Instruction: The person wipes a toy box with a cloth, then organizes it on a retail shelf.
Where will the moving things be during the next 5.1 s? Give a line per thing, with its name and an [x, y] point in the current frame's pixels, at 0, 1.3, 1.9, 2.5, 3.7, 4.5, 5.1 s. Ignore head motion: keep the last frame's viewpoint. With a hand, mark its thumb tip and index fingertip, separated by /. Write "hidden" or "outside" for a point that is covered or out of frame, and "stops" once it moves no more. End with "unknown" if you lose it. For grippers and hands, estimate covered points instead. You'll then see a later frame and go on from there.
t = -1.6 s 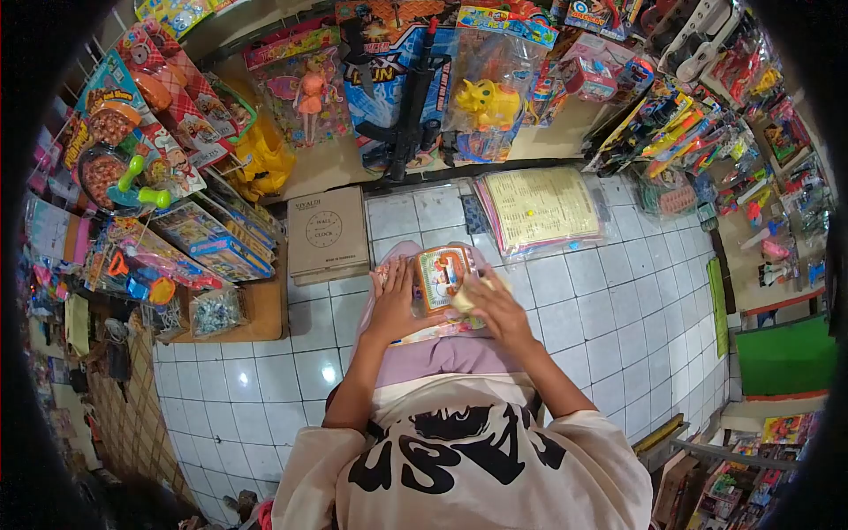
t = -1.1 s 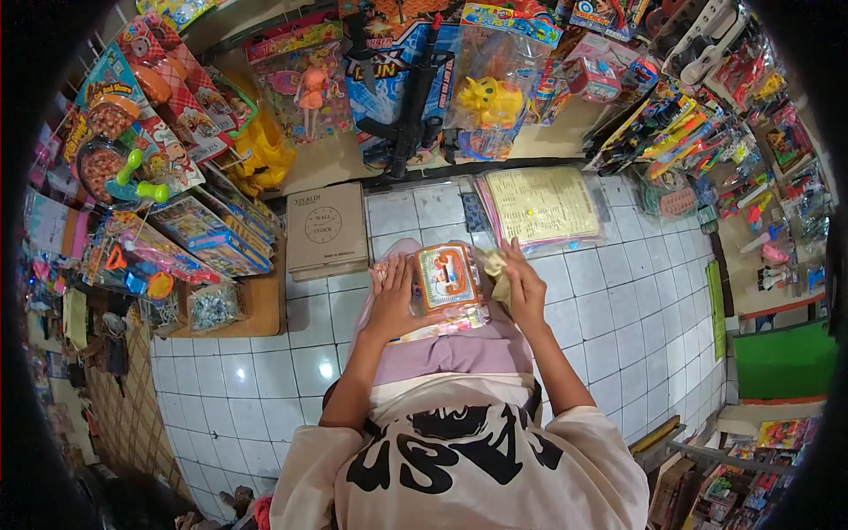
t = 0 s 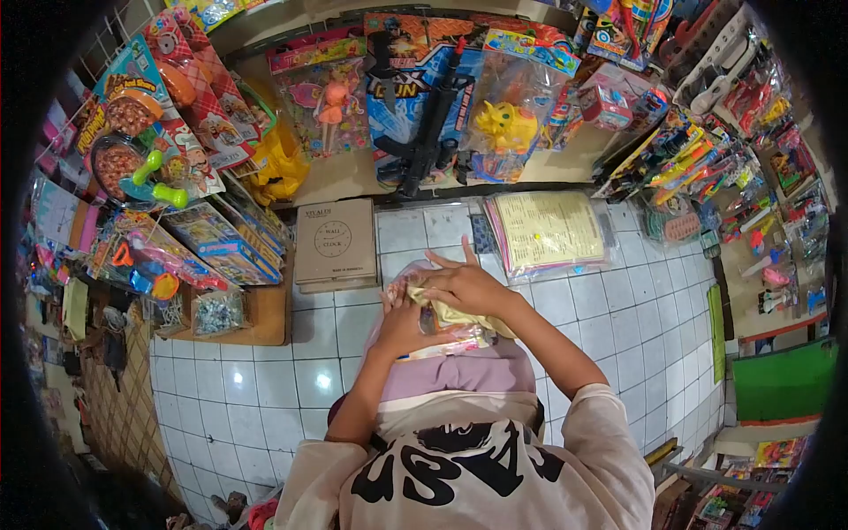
orange money box in blister pack: [437, 325] hidden [442, 313] [439, 322] [442, 308] [456, 329] [452, 321]
pale yellow cloth: [450, 307] [483, 305] [447, 274] [471, 287] [476, 312] [461, 297] [484, 321]
right hand: [429, 300]/[423, 287] [442, 339]/[442, 331] [440, 282]/[443, 266] [437, 306]/[432, 291] [481, 335]/[471, 317] [468, 329]/[455, 305] [493, 355]/[479, 341]

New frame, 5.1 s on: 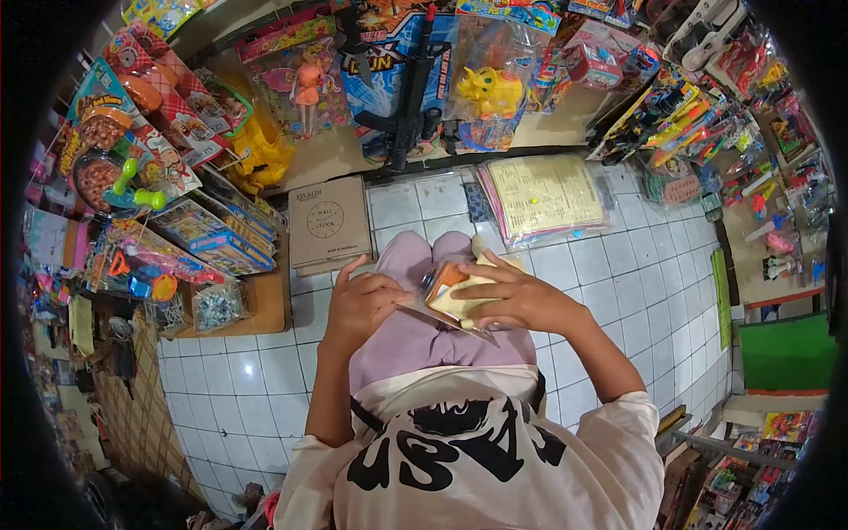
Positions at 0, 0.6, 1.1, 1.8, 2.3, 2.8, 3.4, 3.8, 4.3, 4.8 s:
orange money box in blister pack: [437, 294] [436, 317] [438, 316] [447, 326] [457, 351] [442, 325] [443, 321] [436, 317] [432, 315] [495, 271]
pale yellow cloth: [470, 291] [472, 272] [517, 309] [512, 269] [483, 279] [541, 303] [530, 92] [411, 26] [405, 50] [405, 50]
left hand: [399, 305]/[403, 299] [403, 359]/[408, 349] [416, 375]/[416, 353] [449, 338]/[427, 284] [467, 360]/[427, 275] [410, 306]/[379, 277] [410, 316]/[385, 292] [406, 312]/[381, 290] [397, 308]/[380, 286] [478, 225]/[476, 174]
right hand: [483, 328]/[467, 313] [477, 282]/[476, 268] [528, 303]/[523, 290] [520, 245]/[515, 233] [463, 330]/[464, 323] [540, 265]/[534, 267] [526, 8]/[523, 10] [340, 31]/[330, 30] [399, 160]/[394, 151] [509, 217]/[500, 218]

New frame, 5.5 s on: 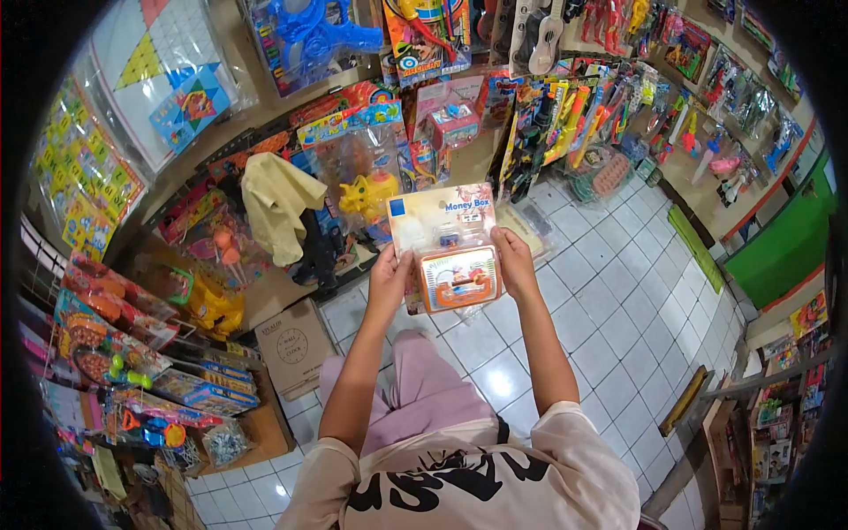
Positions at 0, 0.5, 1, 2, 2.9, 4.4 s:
orange money box in blister pack: [448, 252] [411, 188] [378, 196] [466, 143] [462, 121] [437, 99]
pink money box in blister pack: [452, 118] [452, 118] [457, 123] [560, 223] [544, 214] [477, 132]
left hand: [409, 253]/[411, 242] [377, 211]/[378, 202] [345, 229]/[346, 221] [431, 150]/[431, 143] [434, 126]/[435, 123] [415, 119]/[408, 119]
right hand: [495, 228]/[482, 231] [469, 164]/[477, 162] [472, 147]/[463, 140] [575, 251]/[549, 235] [560, 250]/[537, 233] [491, 160]/[489, 156]

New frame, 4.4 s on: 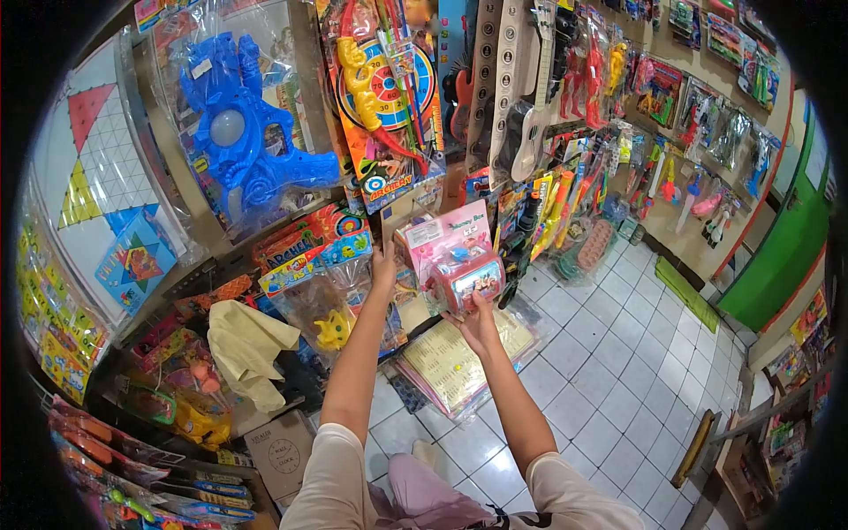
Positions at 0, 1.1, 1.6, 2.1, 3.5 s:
pink money box in blister pack: [457, 261] [437, 249] stops
packaged beige toy guitar: [529, 99] [529, 99] [538, 79] [606, 81] outside
left hand: [388, 241]/[382, 238] [370, 348]/[368, 331] [369, 376]/[375, 368] [380, 419]/[385, 415] outside
right hand: [475, 292]/[472, 283] [496, 205]/[504, 210] [543, 174]/[522, 175] [602, 187]/[591, 180] [478, 510]/[487, 503]

